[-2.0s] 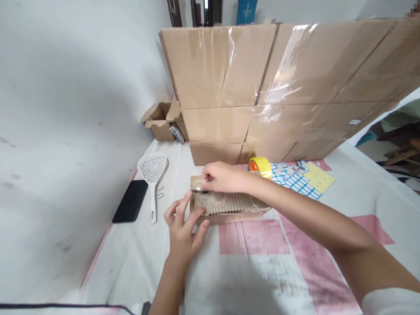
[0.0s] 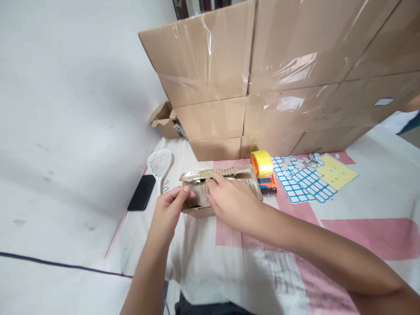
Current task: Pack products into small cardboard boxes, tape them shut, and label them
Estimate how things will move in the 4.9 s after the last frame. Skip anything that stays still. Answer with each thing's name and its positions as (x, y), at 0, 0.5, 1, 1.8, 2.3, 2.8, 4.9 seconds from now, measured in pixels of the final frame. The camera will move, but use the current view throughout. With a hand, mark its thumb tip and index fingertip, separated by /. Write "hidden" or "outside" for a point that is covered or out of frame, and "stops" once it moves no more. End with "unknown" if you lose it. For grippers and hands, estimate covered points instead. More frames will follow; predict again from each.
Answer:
small cardboard box with torn corrugated flaps: (220, 190) (217, 193) (218, 191) (213, 197) (218, 208) (216, 208) (196, 208)
strip of clear tape: (192, 187) (190, 192) (190, 182) (185, 203) (183, 201) (183, 196) hidden
left hand: (191, 188)/(194, 198) (191, 196)/(192, 208) (190, 191)/(188, 190) (188, 206)/(179, 223) (183, 205)/(178, 221) (180, 206)/(172, 217) unknown
right hand: (210, 195)/(211, 191) (209, 193)/(210, 200) (208, 192)/(210, 199) (230, 184)/(235, 158) (253, 237)/(250, 176) (249, 241)/(259, 185) (328, 165)/(321, 165)

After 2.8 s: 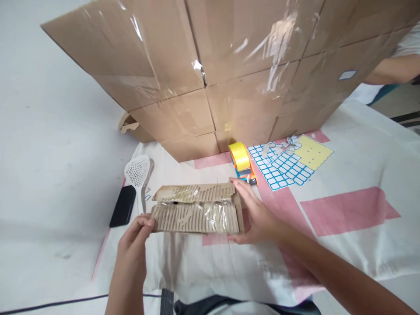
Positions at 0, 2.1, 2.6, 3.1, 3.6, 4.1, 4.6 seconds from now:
small cardboard box with torn corrugated flaps: (197, 210) (179, 212) (179, 212) (180, 215) (181, 218) (181, 218) (352, 177)
small blue-edged label: hidden hidden hidden (300, 160) (249, 194) (241, 208) (286, 184)
right hand: (228, 239)/(231, 182) (304, 146)/(298, 147) (304, 154)/(294, 149) (297, 167)/(286, 158) (247, 214)/(240, 204) (241, 230)/(229, 214) (387, 234)/(383, 227)

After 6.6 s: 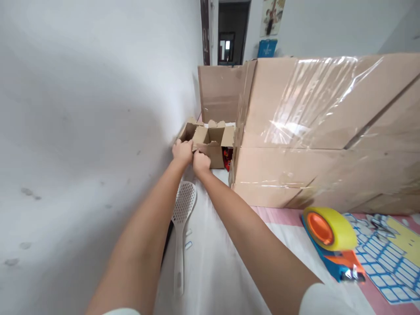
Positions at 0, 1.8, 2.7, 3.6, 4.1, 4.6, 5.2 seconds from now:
small cardboard box with glossy taped flaps: (188, 140) outside outside outside (316, 293) outside outside
tape dispenser with yellow roll: (332, 240) (332, 240) (332, 240) (335, 246) outside outside outside
white and blue snack packet: (196, 154) outside (314, 304) hidden hidden hidden hidden
left hand: (196, 149)/(193, 146) outside outside outside/(316, 313) outside/(311, 291) outside unknown
right hand: (197, 157)/(195, 155) outside outside/(411, 286) (341, 254)/(330, 242) outside outside outside

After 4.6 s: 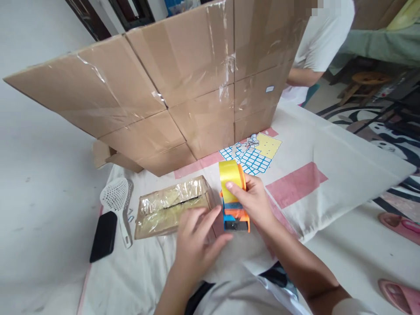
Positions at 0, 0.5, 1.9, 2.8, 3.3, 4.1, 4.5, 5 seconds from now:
tape dispenser with yellow roll: (234, 193) (244, 193) (238, 181) (226, 174) stops
strip of clear tape: hidden (245, 225) (210, 251) (173, 259) (159, 201) (163, 200) hidden hidden
left hand: (222, 229)/(215, 208) (238, 225)/(243, 239) (210, 250)/(208, 248) (180, 260)/(180, 258) (173, 229)/(166, 213) (175, 223)/(168, 211) (176, 227)/(166, 213) (177, 227)/(167, 213)
right hand: (225, 183)/(230, 191) (260, 176)/(252, 195) (240, 161)/(239, 175) (172, 267)/(190, 270) (162, 200)/(167, 203) (165, 190)/(161, 174) (260, 144)/(259, 147) (259, 153)/(252, 150)

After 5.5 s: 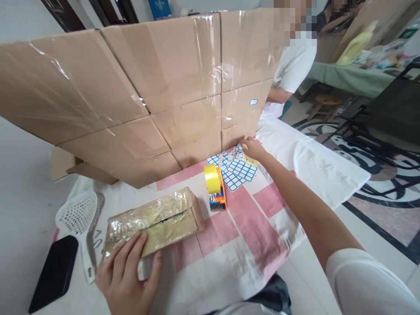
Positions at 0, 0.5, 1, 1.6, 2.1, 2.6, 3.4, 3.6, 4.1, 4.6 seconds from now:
small blue-edged label: hidden hidden hidden hidden (247, 150) (206, 205) (198, 215) stops
left hand: (156, 249)/(145, 234) (157, 248)/(145, 232) (158, 247)/(146, 232) (158, 248)/(144, 233) (158, 248)/(144, 234) (150, 249)/(138, 234) stops
right hand: (244, 149)/(240, 145) (243, 154)/(239, 155) (245, 155)/(238, 154) (245, 155)/(242, 156) (243, 153)/(245, 155) (209, 206)/(210, 207) (198, 218)/(199, 218) (198, 220)/(198, 219) (199, 223)/(197, 219) (201, 219)/(198, 218)

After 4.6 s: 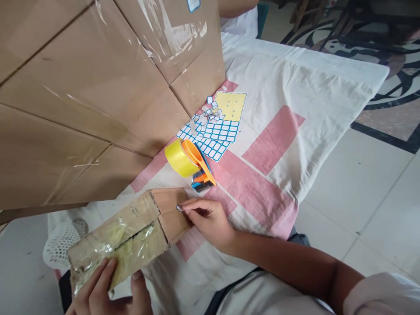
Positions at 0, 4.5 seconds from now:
small cardboard box with glossy taped flaps: (125, 241) (248, 50)
small blue-edged label: (180, 208) (257, 60)
left hand: (140, 266)/(111, 262) outside
right hand: (185, 211)/(180, 212) (36, 190)/(40, 171)

